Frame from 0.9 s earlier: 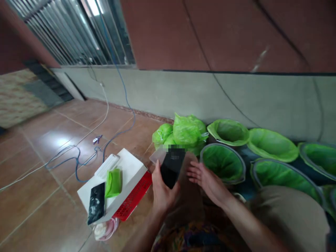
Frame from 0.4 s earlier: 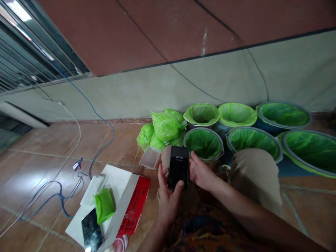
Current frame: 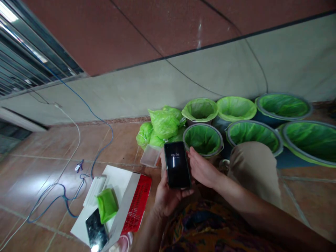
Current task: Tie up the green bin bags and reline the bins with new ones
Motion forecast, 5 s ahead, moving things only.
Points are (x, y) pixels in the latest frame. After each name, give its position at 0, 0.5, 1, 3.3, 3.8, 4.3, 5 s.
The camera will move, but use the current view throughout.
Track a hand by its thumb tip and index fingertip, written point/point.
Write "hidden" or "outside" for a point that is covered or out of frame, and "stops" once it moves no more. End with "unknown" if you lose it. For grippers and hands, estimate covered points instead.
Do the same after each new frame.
black smartphone: (177, 165) (179, 167) (181, 167) (183, 168) stops
left hand: (167, 170)/(184, 168) (170, 170)/(191, 172) (171, 169)/(192, 170) (173, 170)/(189, 167) stops
right hand: (188, 147)/(174, 151) (187, 157)/(184, 164) (188, 161)/(184, 162) (187, 159)/(182, 163) (188, 158)/(181, 164) stops

